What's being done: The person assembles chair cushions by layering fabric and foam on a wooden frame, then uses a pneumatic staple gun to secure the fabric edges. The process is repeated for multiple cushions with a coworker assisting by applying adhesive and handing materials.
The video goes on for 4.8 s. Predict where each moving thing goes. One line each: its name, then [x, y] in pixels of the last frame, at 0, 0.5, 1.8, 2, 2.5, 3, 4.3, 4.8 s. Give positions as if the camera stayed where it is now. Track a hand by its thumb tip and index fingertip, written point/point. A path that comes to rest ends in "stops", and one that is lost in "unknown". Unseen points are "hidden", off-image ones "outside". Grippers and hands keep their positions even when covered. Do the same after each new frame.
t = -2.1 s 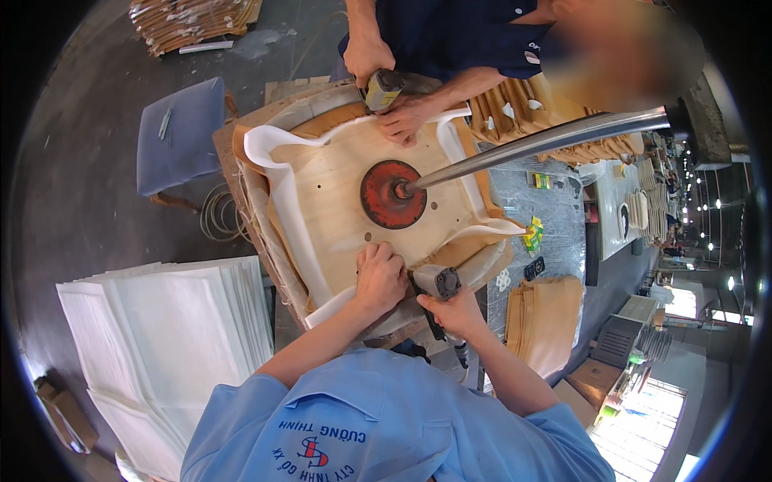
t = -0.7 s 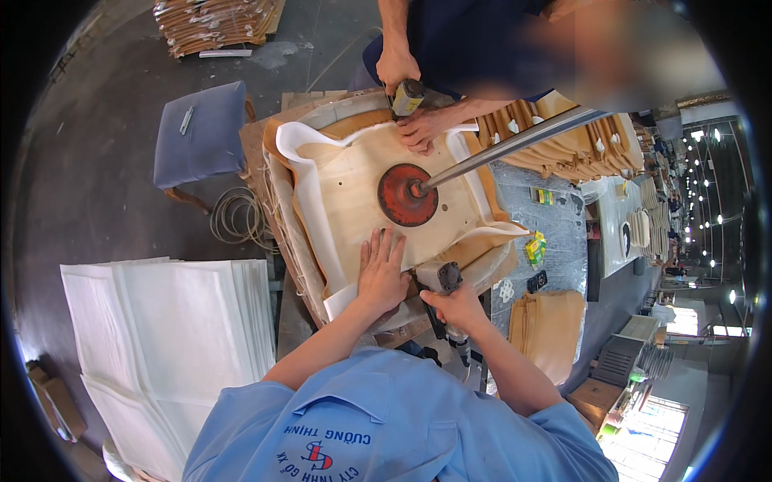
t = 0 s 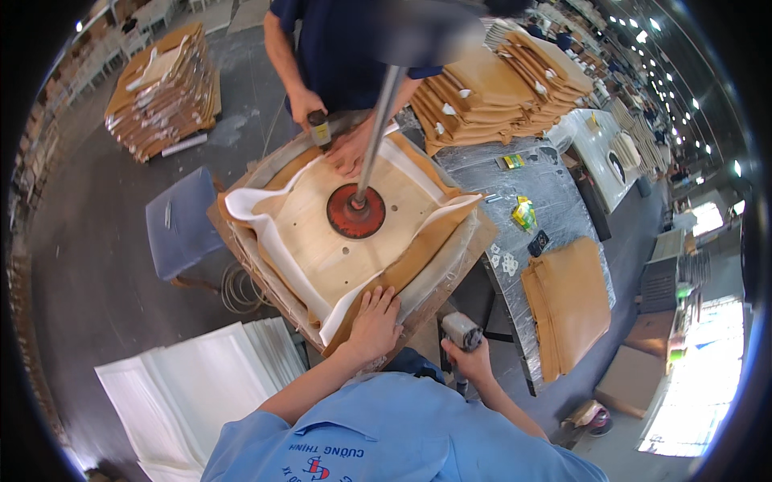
grey pneumatic staple gun: [462, 336] [461, 347] [438, 180] [432, 178] [436, 181] [436, 181] [483, 301] [472, 298]
padded square rotating mould: [352, 239] [371, 243] [348, 233] [348, 233] [348, 233] [349, 232] [355, 239] [351, 238]
left hand: [396, 327]/[395, 295] [379, 330]/[373, 308] [374, 330]/[369, 309] [375, 330]/[368, 310] [372, 330]/[366, 311] [372, 330]/[367, 310] [402, 309]/[404, 292] [436, 280]/[429, 274]
right hand: [443, 341]/[449, 323] [447, 358]/[453, 333] [443, 199]/[424, 177] [441, 196]/[420, 178] [445, 197]/[422, 180] [445, 197]/[424, 181] [466, 310]/[466, 296] [455, 301]/[459, 300]

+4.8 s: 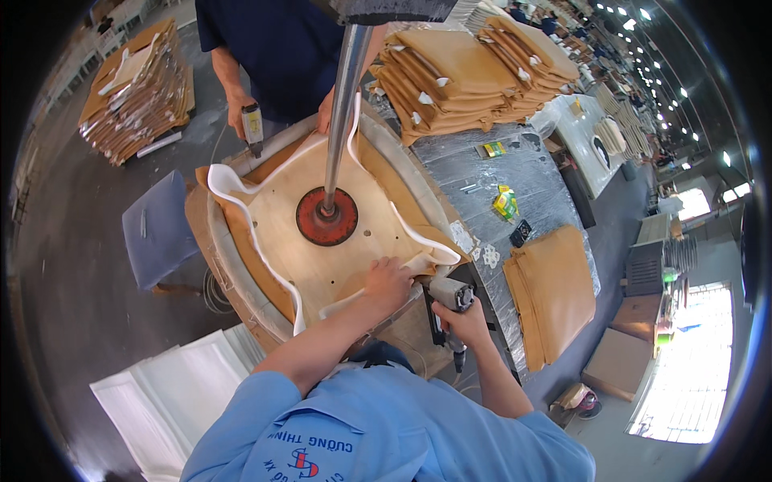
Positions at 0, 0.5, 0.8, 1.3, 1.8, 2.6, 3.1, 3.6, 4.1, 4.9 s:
grey pneumatic staple gun: [450, 301] [439, 270] [440, 262] [437, 262] [432, 261] [425, 286] [392, 303] [391, 298] [438, 286] [430, 262]
left hand: [412, 281]/[406, 275] [404, 268]/[400, 268] [404, 271]/[402, 268] [405, 271]/[402, 268] [398, 277]/[393, 274] [364, 307]/[357, 307] [364, 301]/[360, 303] [359, 300]/[356, 299] [398, 279]/[390, 271] [401, 271]/[396, 272]
right hand: [432, 305]/[437, 303] [423, 276]/[427, 275] [418, 269]/[424, 270] [415, 267]/[421, 270] [409, 266]/[421, 270] [408, 297]/[415, 296] [376, 310]/[382, 313] [373, 307]/[384, 308] [419, 291]/[425, 291] [409, 272]/[420, 274]

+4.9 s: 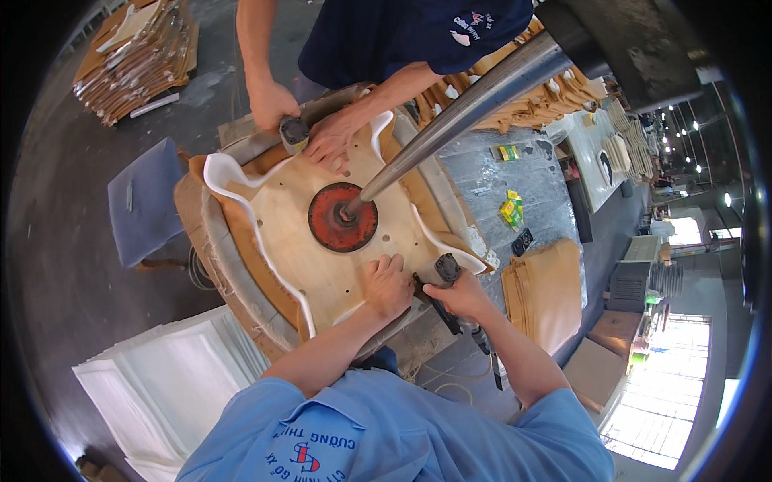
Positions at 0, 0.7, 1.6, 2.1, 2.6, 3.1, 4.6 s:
grey pneumatic staple gun: [446, 278] [440, 280] [429, 285] [426, 291] [420, 293] [419, 295] [483, 321]
left hand: [415, 282]/[408, 282] [406, 287]/[399, 285] [399, 291]/[391, 283] [393, 292]/[388, 284] [389, 292]/[386, 286] [383, 298]/[378, 268] [375, 341]/[378, 317]
right hand: [425, 288]/[434, 288] [421, 289]/[430, 283] [411, 295]/[424, 294] [406, 298]/[416, 296] [401, 302]/[412, 303] [399, 306]/[411, 308] [471, 319]/[475, 316]

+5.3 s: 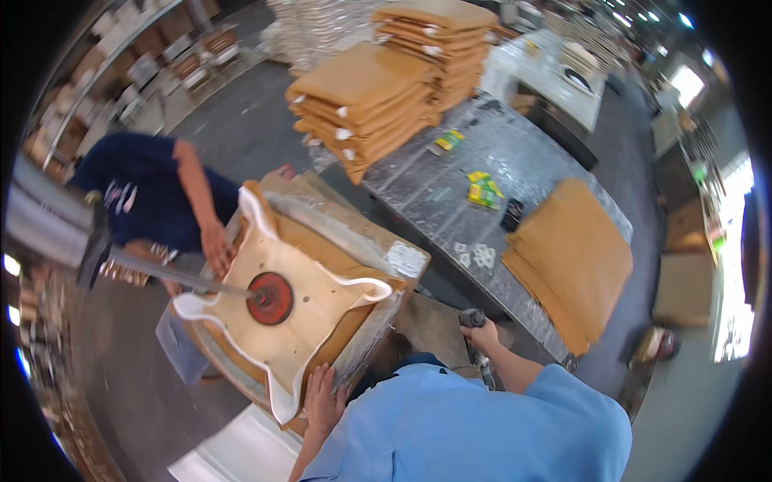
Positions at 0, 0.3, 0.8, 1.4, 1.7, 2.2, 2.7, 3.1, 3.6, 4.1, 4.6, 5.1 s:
grey pneumatic staple gun: [474, 330] [508, 320] [527, 230] [503, 180] [491, 180] [458, 195] [450, 198] [467, 173] [485, 166] [490, 207] [529, 195] [538, 239]
strip of staples: hidden [445, 192] [445, 192] [445, 192] [445, 192] [445, 192] [434, 179] [451, 193] [475, 198] [455, 201] stops
left hand: [345, 382]/[336, 361] [367, 360]/[368, 343] [373, 367]/[362, 339] [444, 255]/[450, 261] [469, 232]/[473, 235] [443, 231]/[453, 231] [454, 236]/[445, 232] [469, 230]/[461, 226] [483, 231]/[474, 223] [462, 240]/[471, 247] [485, 243]/[483, 249] [472, 275]/[470, 274]
right hand: [462, 329]/[467, 324] [490, 312]/[492, 311] [504, 264]/[504, 263] [485, 223]/[475, 227] [478, 217]/[466, 222] [438, 212]/[436, 213] [432, 185]/[428, 179] [448, 196]/[448, 191] [468, 187]/[470, 182] [466, 201]/[467, 208] [487, 227]/[475, 237] [477, 266]/[474, 269]

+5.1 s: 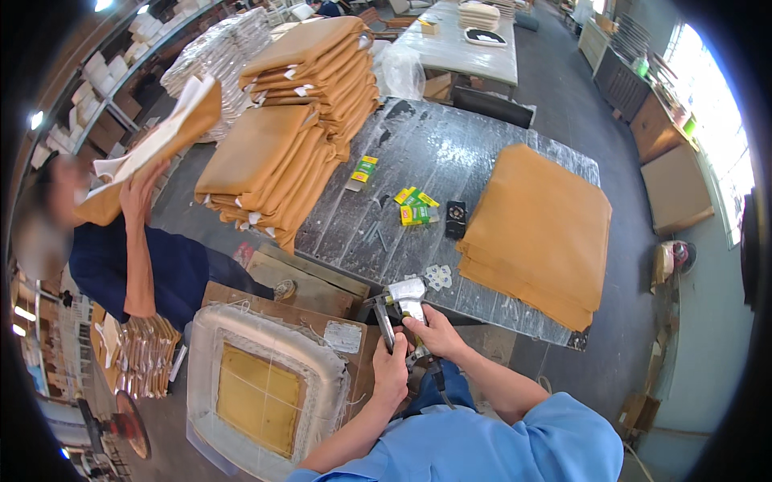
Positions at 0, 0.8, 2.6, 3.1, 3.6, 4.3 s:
grey pneumatic staple gun: [402, 313] [419, 261] [413, 287] stops
padded square rotating mould: [265, 395] [265, 395] [254, 405] [254, 405] [250, 410] [219, 451]
tan leather sheet: [537, 233] [537, 233] hidden hidden [282, 397] [212, 432]
left hand: [399, 332]/[403, 328] [413, 393]/[408, 394] [356, 412]/[324, 399] [346, 433]/[317, 433] [325, 463]/[302, 457] [292, 460]/[271, 447]
right hand: [403, 319]/[407, 319] [419, 277]/[428, 269] unknown

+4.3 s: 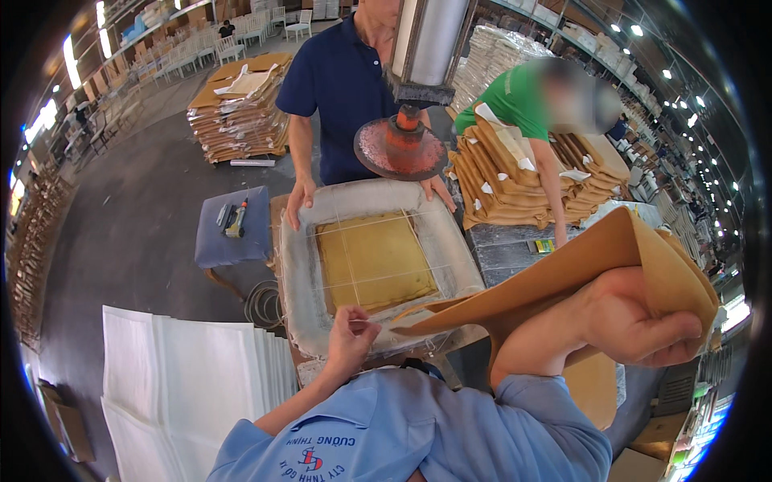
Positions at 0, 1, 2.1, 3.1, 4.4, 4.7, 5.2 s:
tan leather sheet: [579, 271] [379, 219] [376, 201] [373, 275] [369, 284] [350, 272] [350, 272]
left hand: [384, 335]/[370, 308] [260, 161]/[269, 172] [249, 223]/[251, 225] [296, 362]/[298, 355] [297, 360]/[298, 353] [270, 415]/[267, 414] [163, 404]/[143, 392]
right hand: [693, 335]/[697, 310] [518, 153]/[518, 154] [495, 188]/[493, 192] [487, 304]/[482, 306] [391, 349]/[394, 340] stops

